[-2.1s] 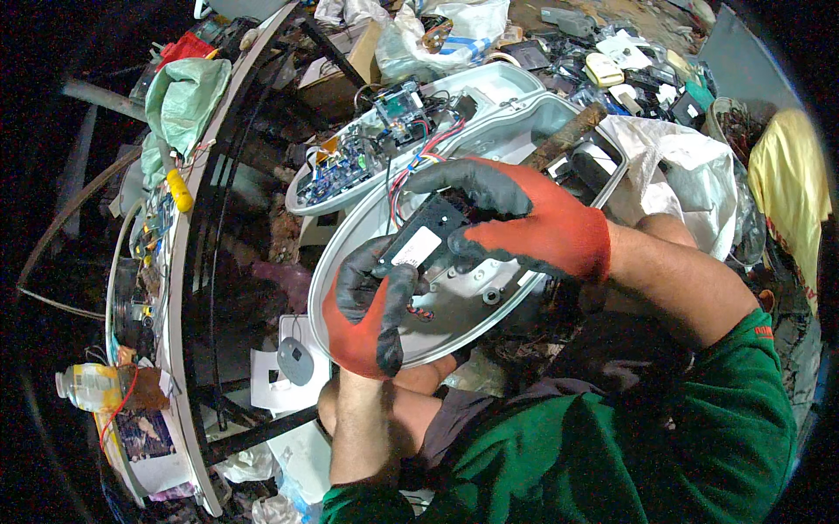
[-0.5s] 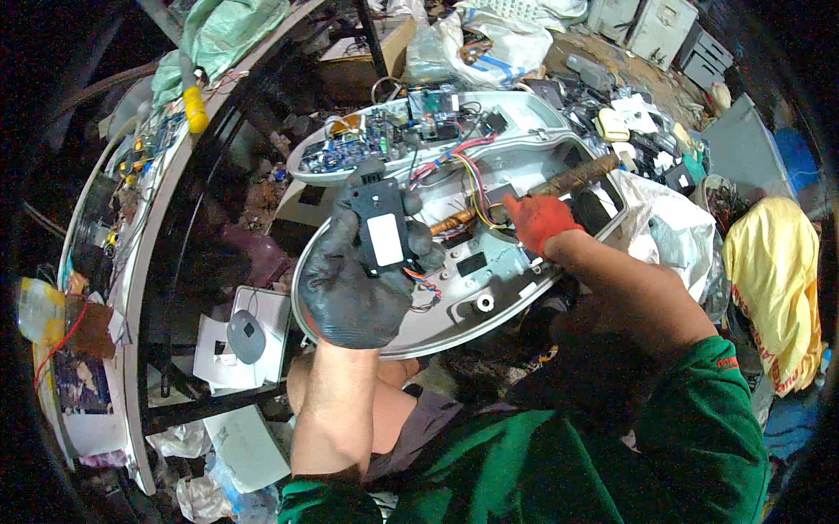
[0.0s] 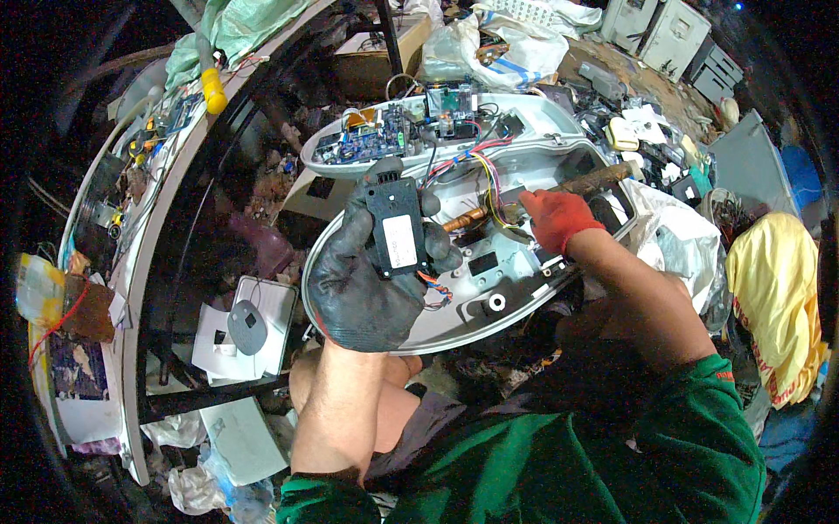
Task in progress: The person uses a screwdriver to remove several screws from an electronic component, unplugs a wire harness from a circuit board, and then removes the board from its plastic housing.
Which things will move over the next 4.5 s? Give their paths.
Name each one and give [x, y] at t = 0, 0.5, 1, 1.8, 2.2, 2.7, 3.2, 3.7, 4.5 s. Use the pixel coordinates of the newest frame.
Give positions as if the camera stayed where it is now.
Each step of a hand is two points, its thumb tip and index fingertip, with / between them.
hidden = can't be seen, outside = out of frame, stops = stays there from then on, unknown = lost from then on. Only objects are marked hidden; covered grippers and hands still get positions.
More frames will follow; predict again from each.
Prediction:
black electronic module with white label: [396, 228] [390, 228] [260, 227] [352, 208] [351, 205] [343, 207] [351, 202] [348, 205] [348, 209]
left hand: [351, 217]/[394, 167] [342, 212]/[385, 168] [223, 227]/[247, 178] [320, 190]/[351, 177] [321, 191]/[338, 177] [310, 198]/[330, 180] [317, 194]/[342, 171] [317, 192]/[340, 175] [314, 194]/[338, 182]
right hand: [539, 217]/[532, 204] [544, 220]/[534, 198] [536, 203]/[527, 177] [506, 155]/[487, 136] [124, 155]/[132, 131] [138, 158]/[161, 132] [165, 148]/[176, 117] [161, 166]/[178, 133] [135, 110]/[144, 116]

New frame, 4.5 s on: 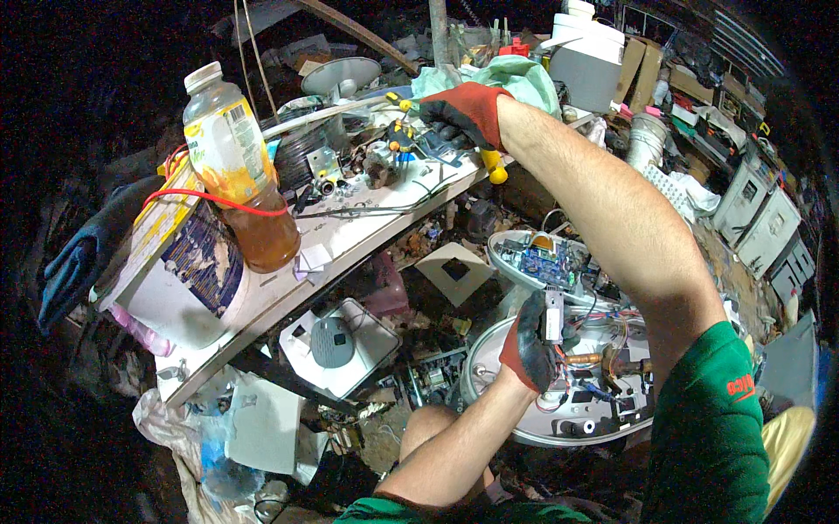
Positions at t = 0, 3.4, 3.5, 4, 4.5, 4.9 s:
black electronic module with white label: [553, 318] hidden [539, 320] [560, 336] [576, 337] [554, 328]
right hand: [416, 107]/[423, 122] [547, 476]/[564, 478] [551, 477]/[568, 476] [550, 476]/[565, 464] [554, 498]/[549, 478] [647, 471]/[635, 430]

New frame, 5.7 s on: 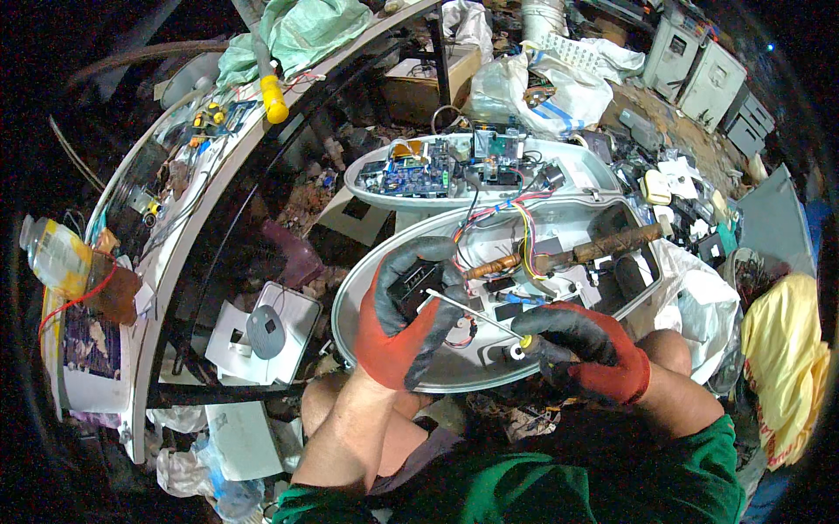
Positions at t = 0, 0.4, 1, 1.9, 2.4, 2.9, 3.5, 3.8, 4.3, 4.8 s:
black electronic module with white label: [416, 287] [340, 266] [352, 275] [373, 290] [356, 281] [341, 273] [292, 252] [278, 251] [341, 220] [404, 245]
long black and yellow screwdriver: [527, 342] [556, 372] hidden hidden hidden hidden hidden [583, 382] [519, 267] [564, 264]
left hand: [437, 304]/[421, 249] [383, 298]/[368, 260] [448, 413]/[449, 376] [386, 272]/[403, 254] unknown
right hand: [571, 375]/[529, 327] [594, 380]/[571, 345] [577, 403]/[572, 398] [554, 392]/[555, 385] [553, 394]/[553, 382] [551, 389]/[551, 379] [557, 429]/[544, 412] [583, 400]/[559, 365] [533, 288]/[505, 235] [581, 283]/[602, 213]

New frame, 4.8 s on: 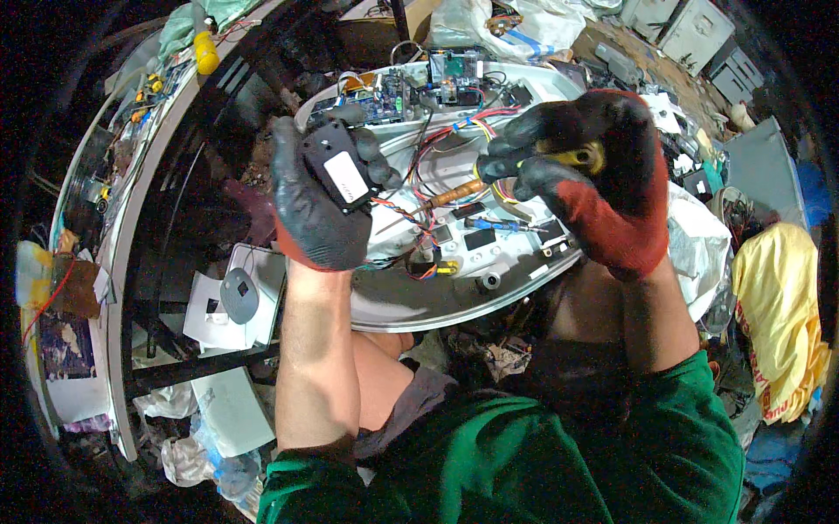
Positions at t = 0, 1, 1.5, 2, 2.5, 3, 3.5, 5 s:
black electronic module with white label: [338, 168] [300, 182] [316, 186] [327, 186] [329, 189] [330, 189] [331, 191] [345, 209]
long black and yellow screwdriver: [524, 165] [462, 163] [445, 177] [453, 171] [455, 171] [455, 170] [452, 169] [456, 160]
left hand: [273, 127]/[349, 113] [231, 159]/[299, 123] [242, 162]/[323, 129] [249, 164]/[332, 133] [253, 162]/[331, 132] [256, 162]/[337, 134] [260, 162]/[339, 134] [335, 157]/[340, 137]
right hand: [548, 186]/[568, 103] [529, 201]/[523, 131] [514, 220]/[512, 145] [516, 216]/[520, 139] [522, 208]/[520, 137] [533, 208]/[517, 137] [515, 203]/[515, 135] [557, 144]/[519, 134]

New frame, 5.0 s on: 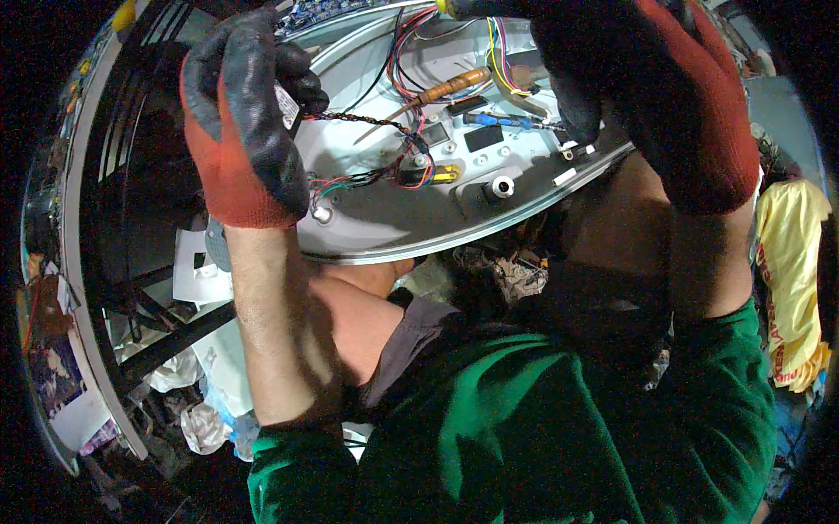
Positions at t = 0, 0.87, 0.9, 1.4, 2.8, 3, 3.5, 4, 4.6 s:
black electronic module with white label: [286, 107] [297, 107] [297, 107] [304, 107] [261, 96] [257, 93] [260, 88] [260, 90] [252, 98]
long black and yellow screwdriver: [443, 5] hidden hidden hidden outside [456, 10] outside [458, 10] outside
left hand: [255, 38]/[271, 20] [309, 44]/[321, 7] [289, 46]/[314, 10] [241, 50]/[280, 10] [298, 88]/[256, 41] [298, 80]/[260, 39] [302, 75]/[262, 33] [300, 79]/[256, 37] [304, 104]/[254, 29]
right hand: outside [660, 24]/outside [661, 21]/outside outside [623, 33]/outside [586, 13]/outside [590, 2]/outside [565, 5]/outside outside

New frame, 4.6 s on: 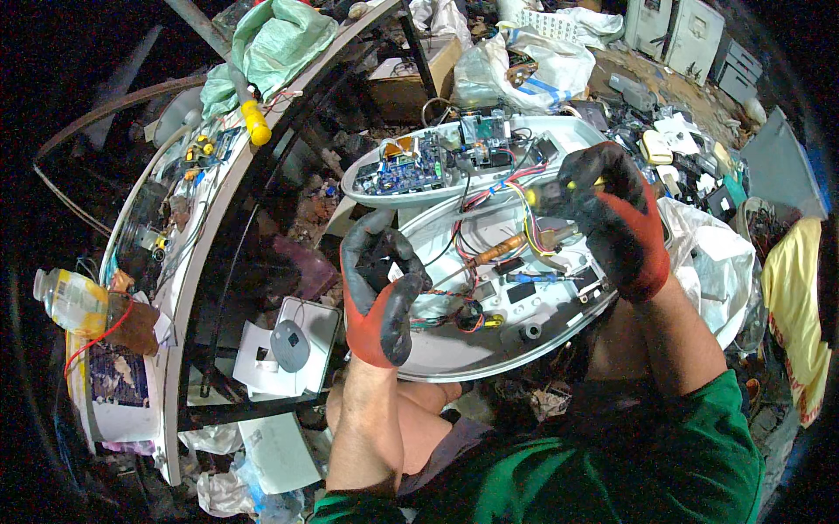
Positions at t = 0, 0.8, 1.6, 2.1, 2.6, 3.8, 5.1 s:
black electronic module with white label: [383, 266] [424, 281] [444, 279] [391, 272] [380, 270] [380, 271] [363, 279]
long black and yellow screwdriver: [532, 196] [573, 185] [503, 281] [544, 235] [496, 266] [494, 265] [478, 262]
left hand: [415, 278]/[384, 217] [411, 239]/[443, 230] [421, 246]/[441, 228] [342, 237]/[397, 215] [328, 239]/[378, 212] [327, 240]/[378, 213] [310, 259]/[352, 235]
right hand: [591, 186]/[580, 165] [559, 193]/[554, 164] [488, 304]/[481, 253] [563, 256]/[549, 193] [549, 280]/[574, 231] [548, 283]/[561, 222] [539, 268]/[523, 221]

